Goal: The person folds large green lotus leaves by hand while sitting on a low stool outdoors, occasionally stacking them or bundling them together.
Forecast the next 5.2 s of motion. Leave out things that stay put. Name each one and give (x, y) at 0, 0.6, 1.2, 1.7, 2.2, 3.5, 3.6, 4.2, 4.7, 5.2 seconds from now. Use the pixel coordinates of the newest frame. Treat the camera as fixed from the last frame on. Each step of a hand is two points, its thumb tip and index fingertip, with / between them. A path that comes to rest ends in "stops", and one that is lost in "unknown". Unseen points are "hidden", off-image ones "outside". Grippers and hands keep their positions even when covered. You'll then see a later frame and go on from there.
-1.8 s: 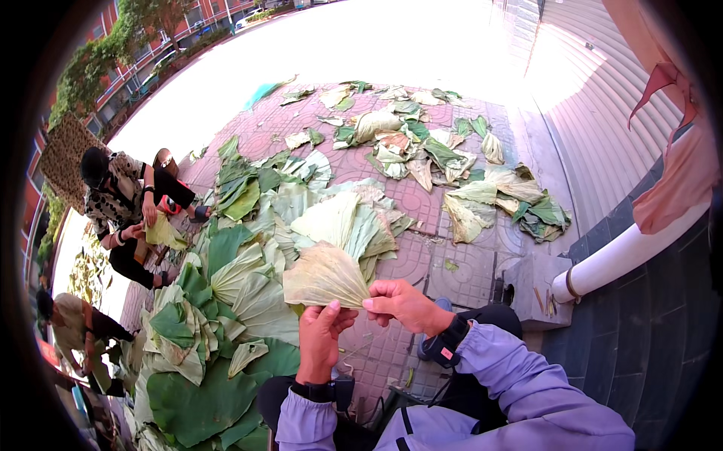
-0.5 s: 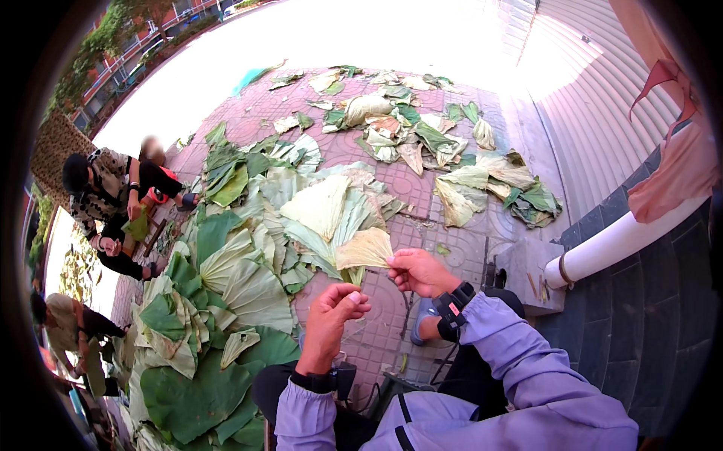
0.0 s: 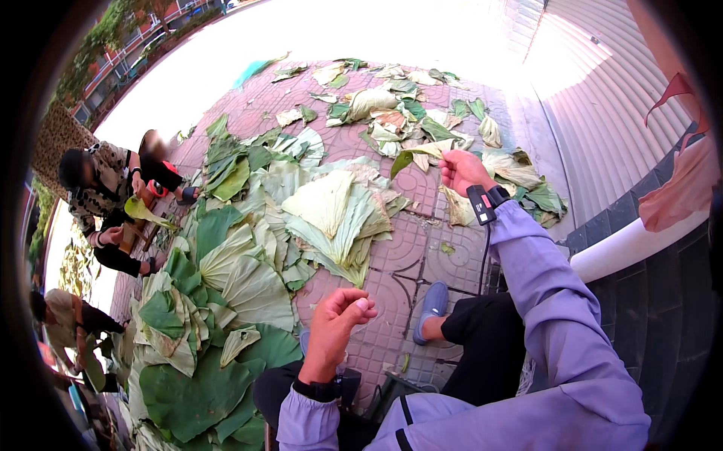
yellowed folded lotus leaf: (423, 152) (459, 145) stops
left hand: (364, 301)/(366, 296) (371, 303)/(374, 297) (377, 301)/(380, 299) (374, 296)/(378, 292) (367, 294)/(369, 292) (278, 312)/(281, 307) (265, 317)/(268, 312) (222, 363)/(223, 361) (241, 400)/(236, 401) (202, 381)/(199, 384)
right hand: (444, 152)/(444, 156) (441, 179)/(439, 182) (424, 242)/(416, 239) (417, 234)/(407, 232) (415, 232)/(404, 230) (384, 278)/(390, 268) (384, 278)/(389, 269) (379, 285)/(384, 274) (381, 289)/(385, 278) (381, 289)/(385, 282)

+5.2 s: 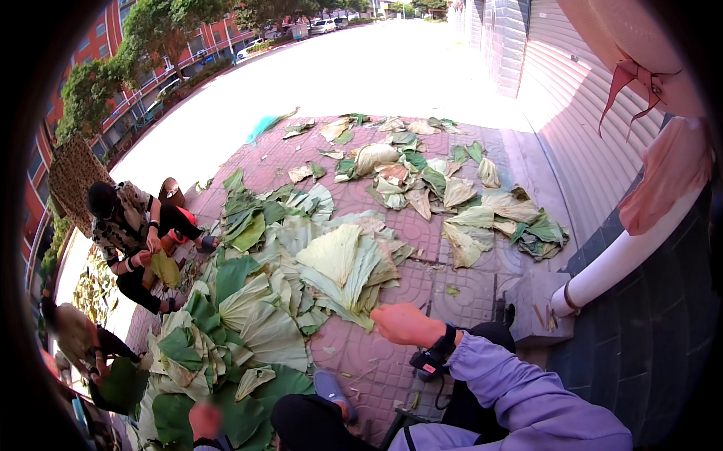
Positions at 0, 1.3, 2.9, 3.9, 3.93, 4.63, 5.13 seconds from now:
small curled green lotus leaf: (253, 380) (253, 380) (220, 348) (370, 331) (372, 332) (371, 324) (371, 332)
left hand: (215, 412)/(211, 414) (245, 394)/(247, 395) (198, 354)/(198, 350) (358, 324)/(346, 293) (358, 324)/(346, 293) (352, 331)/(354, 310) (347, 321)/(349, 315)
right hand: (381, 329)/(384, 322) (381, 342)/(381, 335) (370, 344)/(372, 339) (390, 310)/(387, 294) (388, 312)/(386, 297) (385, 319)/(380, 316) (388, 324)/(386, 318)

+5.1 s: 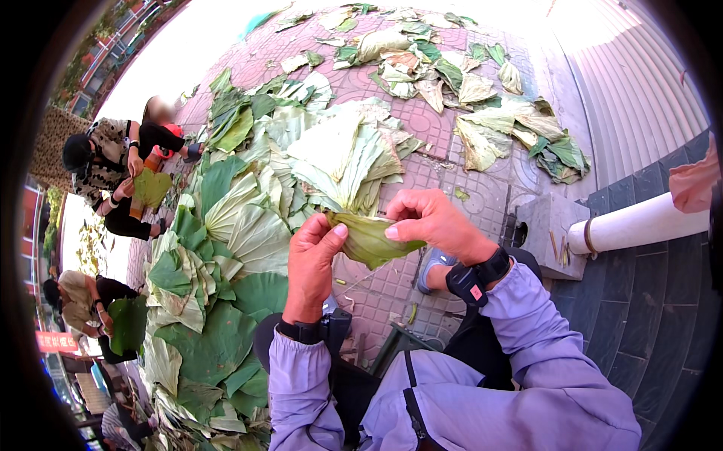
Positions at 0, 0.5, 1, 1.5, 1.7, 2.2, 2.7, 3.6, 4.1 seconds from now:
small curled green lotus leaf: (371, 240) (380, 247) (378, 251) (353, 239) (350, 236) (360, 219) (391, 208) (363, 269) (375, 253)
left hand: (341, 229)/(343, 220) (363, 243)/(366, 230) (359, 235)/(361, 229) (316, 220)/(318, 214) (293, 216)/(294, 210) (291, 215)/(289, 209) (321, 223)/(303, 208) (352, 245)/(360, 226) (363, 245)/(369, 239)
right hand: (392, 235)/(391, 227) (387, 248)/(381, 242) (384, 249)/(383, 242) (400, 251)/(401, 241) (408, 235)/(405, 228) (414, 190)/(413, 193) (395, 199)/(391, 202) (388, 215)/(373, 189) (380, 212)/(373, 209)

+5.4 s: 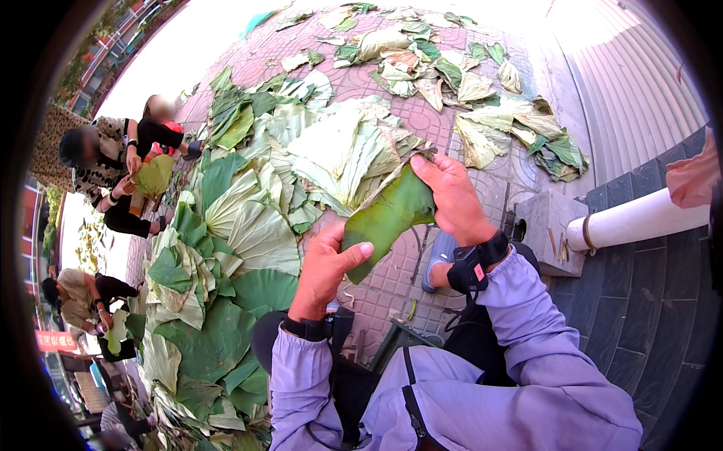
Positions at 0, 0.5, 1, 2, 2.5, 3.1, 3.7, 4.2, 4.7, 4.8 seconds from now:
small curled green lotus leaf: (390, 213) (404, 191) (397, 201) (428, 189) (434, 184) (401, 217) (384, 240) (382, 249) stops
left hand: (367, 240)/(371, 230) (347, 225)/(350, 222) (349, 224)/(356, 221) (365, 237)/(366, 230) (372, 252)/(374, 237) (381, 240)/(365, 210) (361, 229)/(363, 226) (357, 225)/(365, 232) (351, 223)/(361, 230) (351, 223)/(361, 230)
right hand: (416, 158)/(401, 158) (438, 144)/(425, 143) (440, 143)/(429, 144) (474, 126)/(468, 127) (481, 124)/(475, 125) (402, 188)/(391, 189) (387, 202)/(379, 208) (384, 207)/(376, 211) (383, 197)/(377, 207) (383, 197)/(376, 207)

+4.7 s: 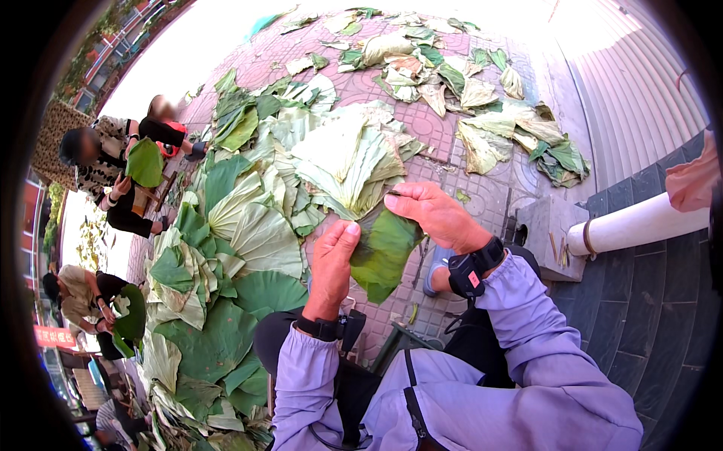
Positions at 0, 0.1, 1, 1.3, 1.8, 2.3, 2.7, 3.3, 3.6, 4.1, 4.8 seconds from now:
small curled green lotus leaf: (382, 253) (382, 252) (378, 262) (380, 264) (384, 271) (379, 275) (366, 283) (355, 251) (368, 225) (350, 221) (318, 230)
left hand: (355, 225)/(365, 233) (355, 225)/(365, 233) (356, 229)/(360, 232) (356, 227)/(361, 231) (357, 228)/(363, 230) (374, 236)/(373, 233) (374, 224)/(376, 229) (342, 217)/(338, 211) (360, 231)/(350, 221) (373, 250)/(363, 223) (307, 229)/(306, 209)
right hand: (387, 200)/(381, 210) (387, 200)/(380, 210) (381, 243)/(370, 235) (381, 247)/(371, 240) (380, 252)/(376, 248) (384, 256)/(379, 252) (391, 256)/(385, 250) (385, 240)/(374, 234) (388, 197)/(380, 194) (359, 204)/(349, 203) (365, 225)/(366, 231)

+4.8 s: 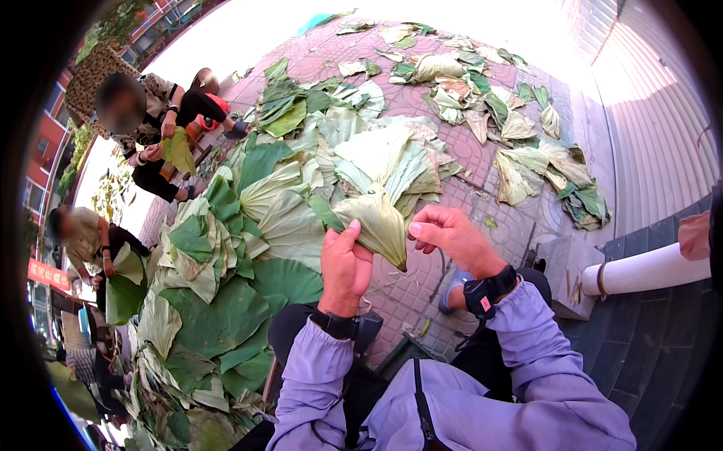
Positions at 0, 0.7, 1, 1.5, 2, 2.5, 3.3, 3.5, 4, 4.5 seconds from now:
small curled green lotus leaf: (371, 223) (407, 207) (439, 190) (391, 229) (404, 267) (403, 298) (448, 121) stops
left hand: (355, 222)/(357, 203) (370, 220)/(374, 212) (379, 221)/(381, 215) (391, 231)/(392, 224) (396, 236)/(398, 231) (393, 238)/(395, 233) (390, 238)/(392, 232) (397, 239)/(400, 235) (414, 245)/(416, 240) (427, 250)/(425, 245)
right hand: (413, 228)/(411, 234) (429, 215)/(427, 218) (435, 218)/(443, 217) (429, 236)/(431, 233) (429, 265)/(425, 261) (419, 291)/(415, 287) (464, 178)/(460, 176) (436, 213)/(436, 212) (450, 221)/(450, 213) (461, 216)/(460, 207)

